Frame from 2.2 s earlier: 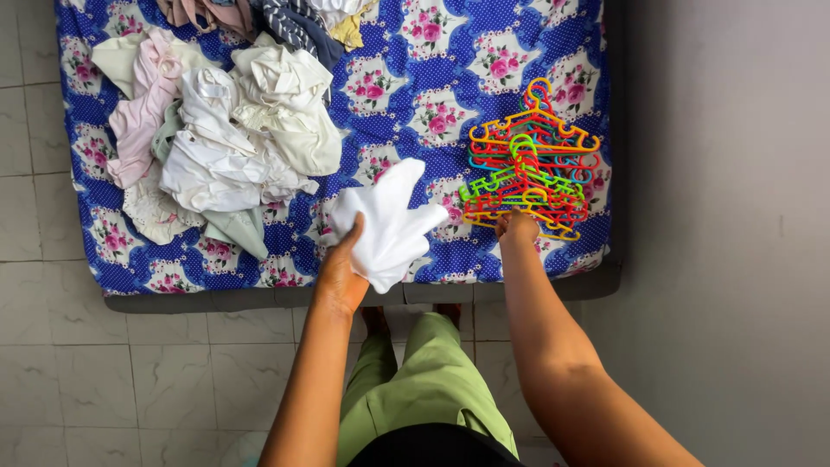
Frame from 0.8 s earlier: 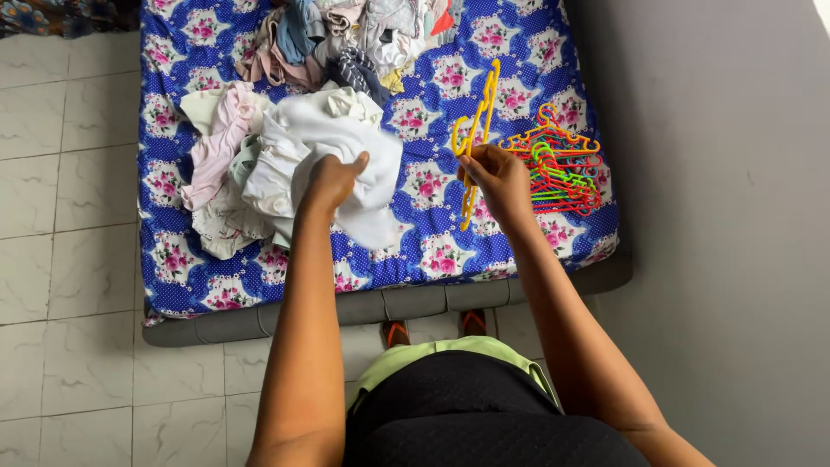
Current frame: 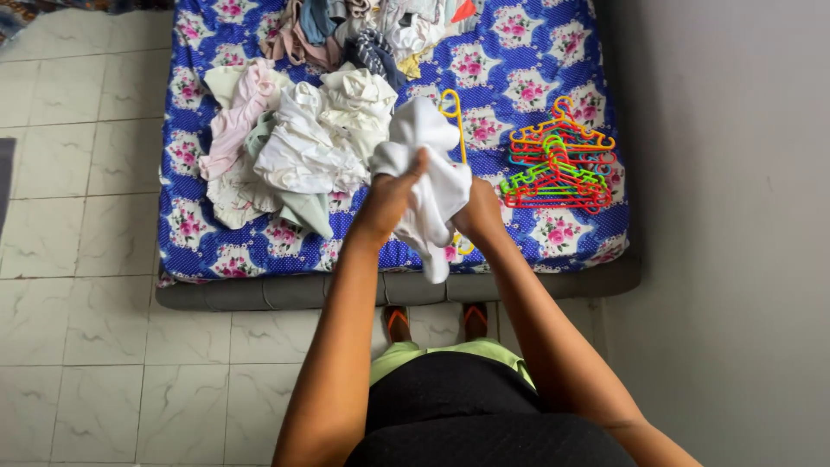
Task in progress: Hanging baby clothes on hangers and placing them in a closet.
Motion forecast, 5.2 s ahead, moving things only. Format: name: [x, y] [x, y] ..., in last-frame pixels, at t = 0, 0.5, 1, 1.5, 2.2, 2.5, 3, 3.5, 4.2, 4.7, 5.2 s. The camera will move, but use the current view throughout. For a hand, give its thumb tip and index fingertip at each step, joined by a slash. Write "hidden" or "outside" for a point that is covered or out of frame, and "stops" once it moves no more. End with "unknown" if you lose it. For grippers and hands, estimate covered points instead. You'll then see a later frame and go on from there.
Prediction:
white baby shirt: [425, 175] [390, 166] [403, 196] [388, 176] [412, 170] [415, 175] [435, 149] [426, 157] [375, 158] [383, 174] [400, 151]
yellow plastic hanger: [460, 156] [466, 139] [413, 129] [383, 122] [423, 118] [433, 122] hidden hidden [298, 169] [367, 165] [430, 129]
left hand: [419, 154]/[429, 150] [437, 166]/[427, 164] [394, 158]/[396, 160] [349, 165]/[344, 158] [395, 179]/[396, 171] [389, 184]/[400, 173] [397, 190]/[399, 177] [351, 161]/[349, 176] [277, 165]/[291, 156] [355, 158]/[360, 167] [369, 163]/[327, 120]
right hand: [445, 195]/[453, 193] [450, 190]/[448, 171] [422, 192]/[432, 180] [457, 174]/[470, 167] [441, 120]/[432, 128] [434, 132]/[435, 146] [471, 75]/[478, 68] [517, 100]/[523, 105] [480, 167]/[476, 164] [398, 174]/[401, 145] [428, 134]/[435, 122]

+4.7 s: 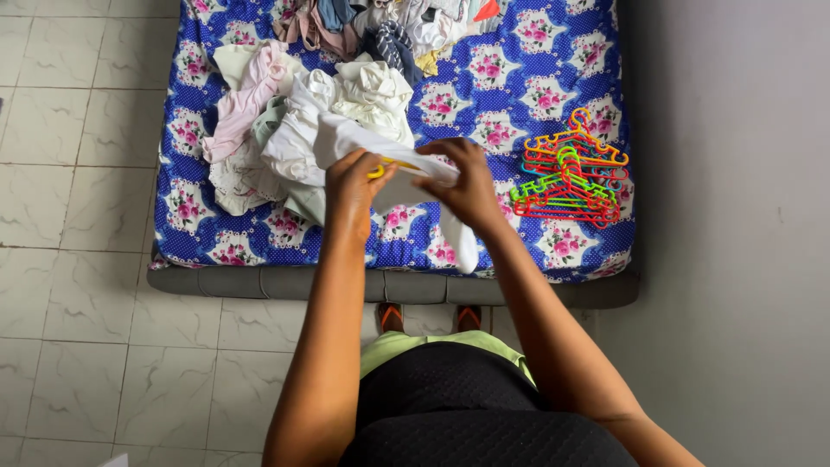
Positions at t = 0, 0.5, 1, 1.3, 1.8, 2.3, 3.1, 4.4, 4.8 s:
white baby shirt: [405, 175] [427, 154] [436, 172] [444, 158] [459, 169] [461, 162] [445, 169] [448, 158] [432, 151]
yellow plastic hanger: [389, 165] [460, 134] [493, 133] [480, 126] [452, 115] [435, 134] [467, 110] [434, 117] [441, 106]
left hand: [377, 156]/[381, 166] [392, 163]/[355, 116] [348, 134]/[359, 120] [385, 158]/[379, 133] [419, 149]/[416, 134] [399, 158]/[393, 140] [364, 169]/[361, 150] [373, 137]/[378, 122] [384, 127]/[388, 110]
right hand: [420, 176]/[426, 147] [458, 140]/[467, 128] [501, 143]/[510, 126] [501, 126]/[511, 109] [527, 135]/[554, 87] [532, 126]/[513, 103] [497, 117]/[491, 99] [536, 108]/[525, 94] [460, 116]/[461, 93]

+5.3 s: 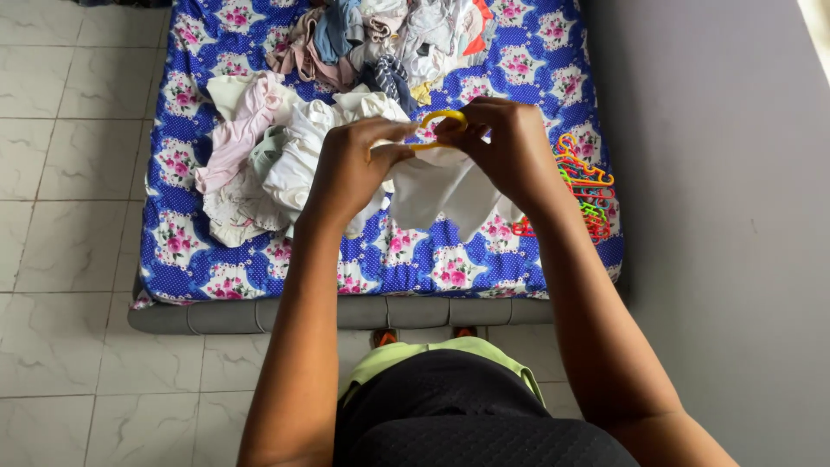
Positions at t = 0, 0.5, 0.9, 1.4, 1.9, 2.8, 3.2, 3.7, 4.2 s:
white baby shirt: [444, 188] [425, 163] [439, 178] [439, 173] [444, 185] [330, 320] [277, 413] outside outside
yellow plastic hanger: [438, 143] [452, 120] [428, 124] [418, 131] [427, 142] [280, 293] [218, 399] outside outside
left hand: [411, 148]/[416, 125] [362, 142]/[361, 113] [393, 135]/[395, 120] [389, 156]/[389, 141] [398, 169]/[396, 153] [265, 358]/[242, 344] outside outside outside
right hand: [445, 134]/[452, 123] [461, 109]/[464, 93] [469, 117]/[458, 96] [500, 131]/[499, 114] [492, 142]/[485, 110] [336, 250]/[319, 235] [266, 346]/[239, 334] [166, 448]/[117, 450] outside

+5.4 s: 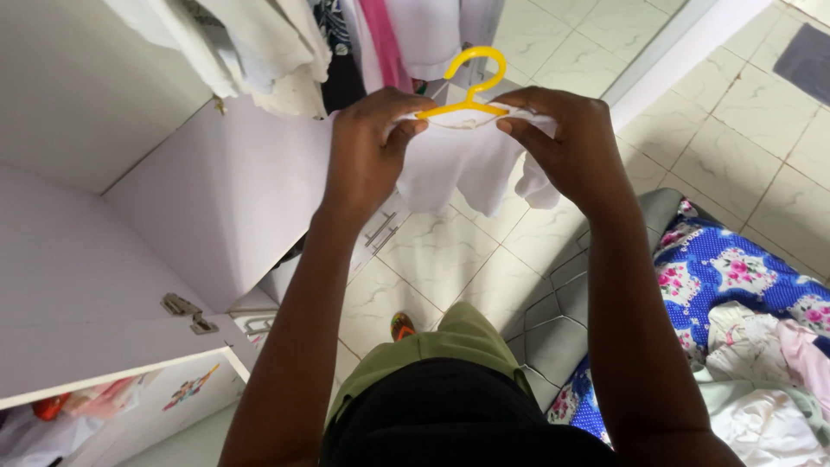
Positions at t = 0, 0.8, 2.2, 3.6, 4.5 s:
white baby shirt: [464, 162] [376, 142] [136, 56] outside outside
yellow plastic hanger: [467, 105] [321, 73] outside outside outside
left hand: [417, 122]/[427, 100] [285, 91]/[286, 74] [241, 101]/[141, 81] outside outside
right hand: [504, 124]/[504, 98] [375, 112]/[354, 91] outside outside outside

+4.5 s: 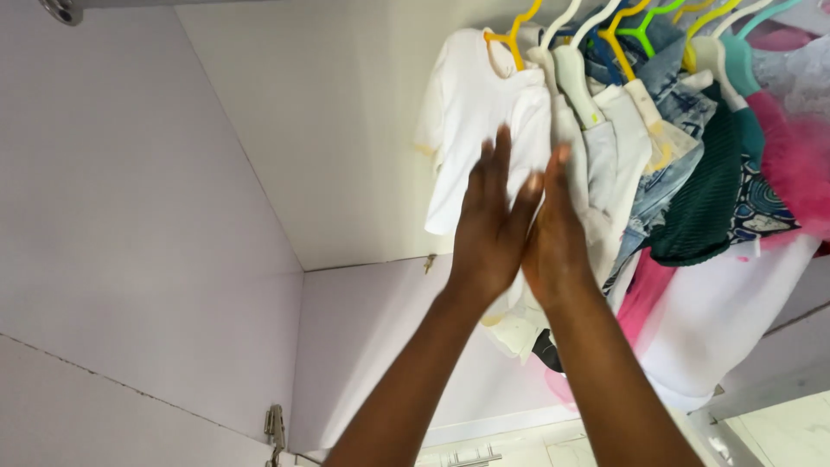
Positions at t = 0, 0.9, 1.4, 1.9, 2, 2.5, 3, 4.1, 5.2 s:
white baby shirt: [486, 130] [508, 248] [508, 248] [508, 248] [508, 248] [508, 248] [508, 248] hidden hidden
left hand: [536, 183]/[498, 130] [496, 324]/[463, 265] [514, 381]/[500, 306] [626, 401]/[593, 339] [644, 395]/[614, 335] [730, 406]/[716, 363] outside unknown
right hand: [561, 166]/[551, 149] [523, 311]/[510, 265] [585, 351]/[548, 299] [706, 396]/[639, 340] [737, 407]/[667, 347] outside/[775, 381] outside unknown

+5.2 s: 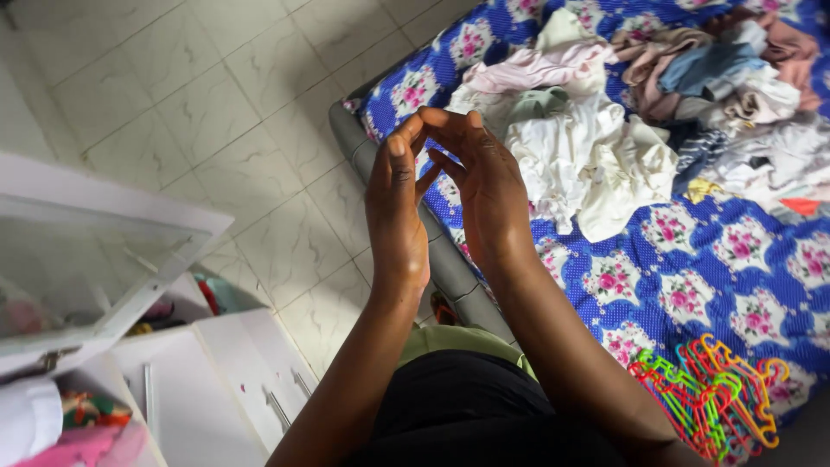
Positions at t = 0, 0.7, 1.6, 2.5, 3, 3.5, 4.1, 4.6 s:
small white baby garment: [581, 136] [581, 136] [581, 136] [570, 138] [682, 72] [631, 133] [609, 301] [654, 379]
left hand: [388, 146]/[423, 115] [432, 136]/[475, 139] [531, 161]/[546, 181] [522, 147]/[535, 163] [531, 116]/[545, 126] [596, 162]/[604, 126] [588, 266]/[595, 252] [695, 356]/[688, 348]
right hand: [480, 121]/[430, 117] [536, 185]/[493, 158] [590, 198]/[573, 183] [563, 154]/[567, 155] [764, 76]/[752, 68] [686, 126]/[677, 115] [641, 311]/[679, 323] [668, 382]/[692, 347]

